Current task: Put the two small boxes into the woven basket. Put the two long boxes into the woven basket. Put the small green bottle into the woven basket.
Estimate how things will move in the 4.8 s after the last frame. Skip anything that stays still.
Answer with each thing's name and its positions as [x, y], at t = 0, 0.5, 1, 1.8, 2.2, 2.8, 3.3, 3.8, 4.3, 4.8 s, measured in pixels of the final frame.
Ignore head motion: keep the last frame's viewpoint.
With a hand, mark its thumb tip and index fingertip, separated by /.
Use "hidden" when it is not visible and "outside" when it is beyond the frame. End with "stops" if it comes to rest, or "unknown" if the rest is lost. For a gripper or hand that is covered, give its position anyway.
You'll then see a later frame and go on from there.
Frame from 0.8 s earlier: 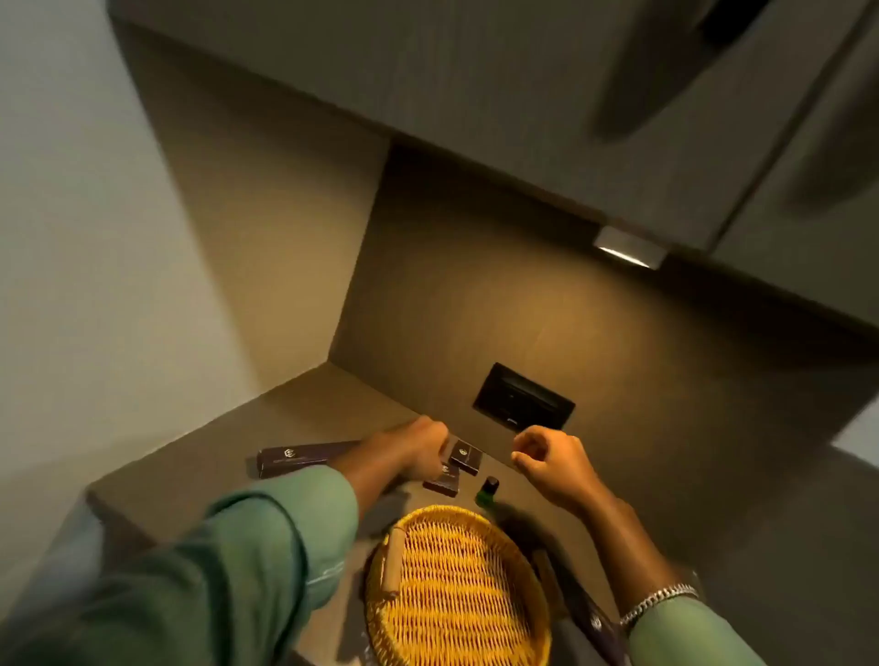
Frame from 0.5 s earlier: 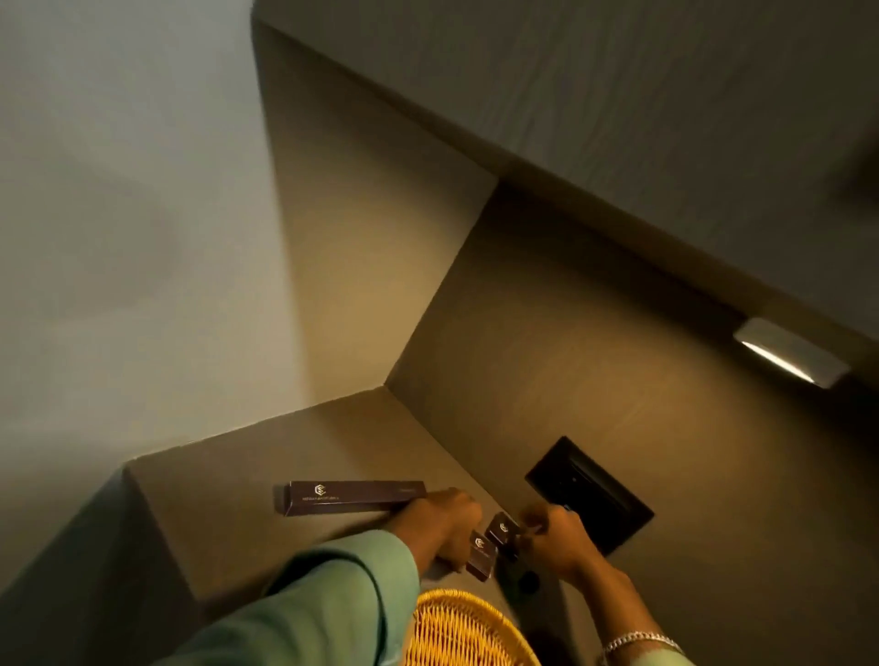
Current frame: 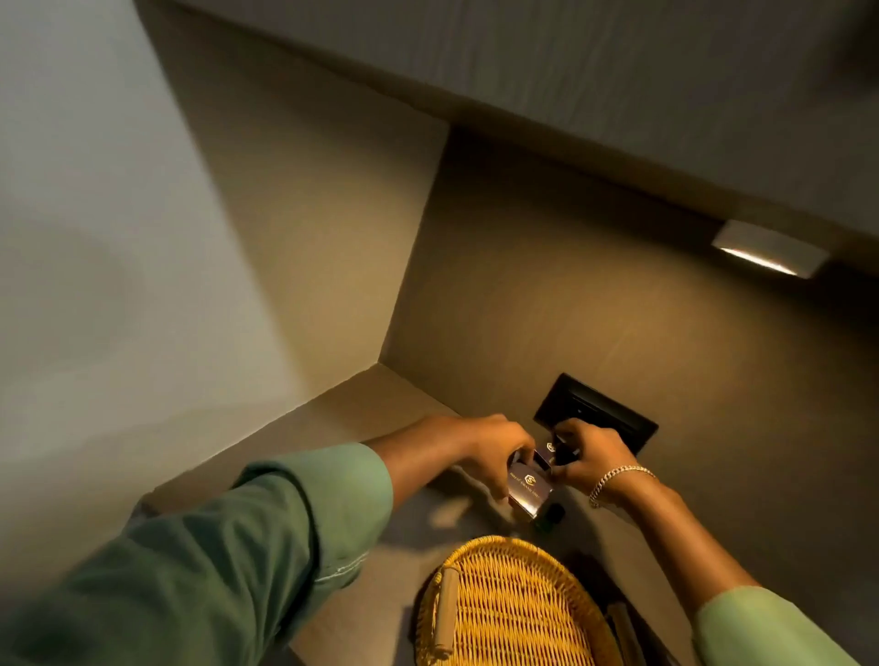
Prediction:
small square brown box: [529, 488] [521, 653] [524, 629] [517, 624] [517, 624] [517, 624] [527, 627] [522, 622] stops
small square brown box: [554, 450] outside outside outside stops
long brown box: [372, 475] [372, 475] [372, 475] [391, 477] [514, 533] [481, 624] [481, 603] stops
long brown box: outside outside outside [649, 652] [692, 590] [573, 625] [572, 626] [573, 626] [577, 630] [565, 630]
left hand: [504, 500]/[527, 463] [505, 647]/[537, 613] [507, 662]/[509, 596] [389, 490]/[386, 459] [524, 516]/[510, 509] [510, 611]/[506, 526] [529, 633]/[522, 585] [553, 661]/[542, 626] [489, 602]/[480, 562] [471, 540]/[465, 532]
right hand: [546, 481]/[558, 433] outside/[584, 665] outside outside/[648, 633] [664, 585]/[690, 523] [540, 633]/[574, 573] [546, 632]/[574, 594] [545, 647]/[575, 616] [541, 643]/[572, 618] [548, 490]/[569, 494]

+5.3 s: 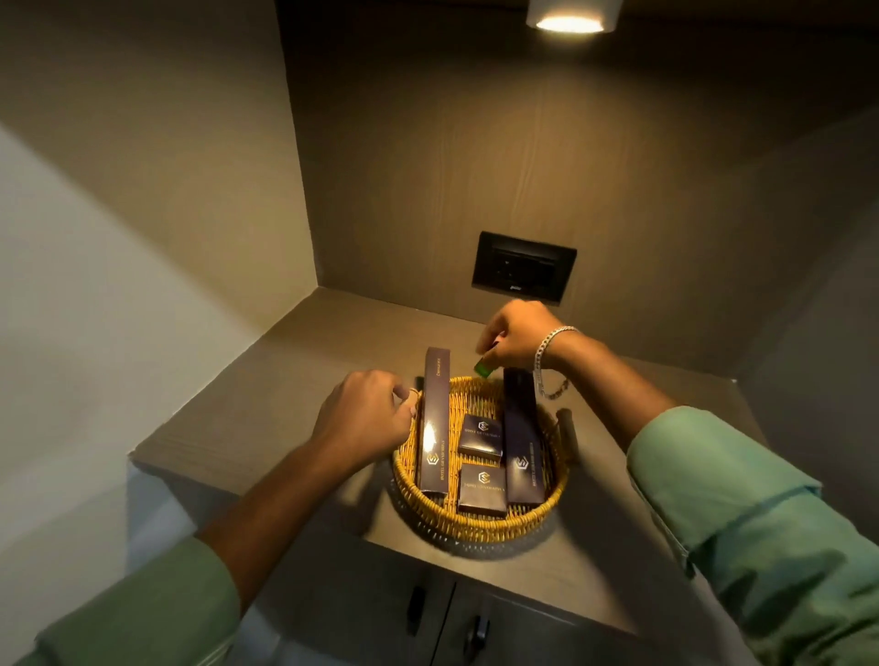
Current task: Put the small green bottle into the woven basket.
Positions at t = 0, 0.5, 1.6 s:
small green bottle: [489, 361] [477, 395] [465, 392]
round woven basket: [478, 459] [480, 455] [468, 427]
left hand: [415, 401]/[410, 394] [413, 398]/[415, 395] [392, 396]/[396, 392]
right hand: [480, 368]/[481, 359] [481, 404]/[475, 391] [539, 415]/[543, 425]

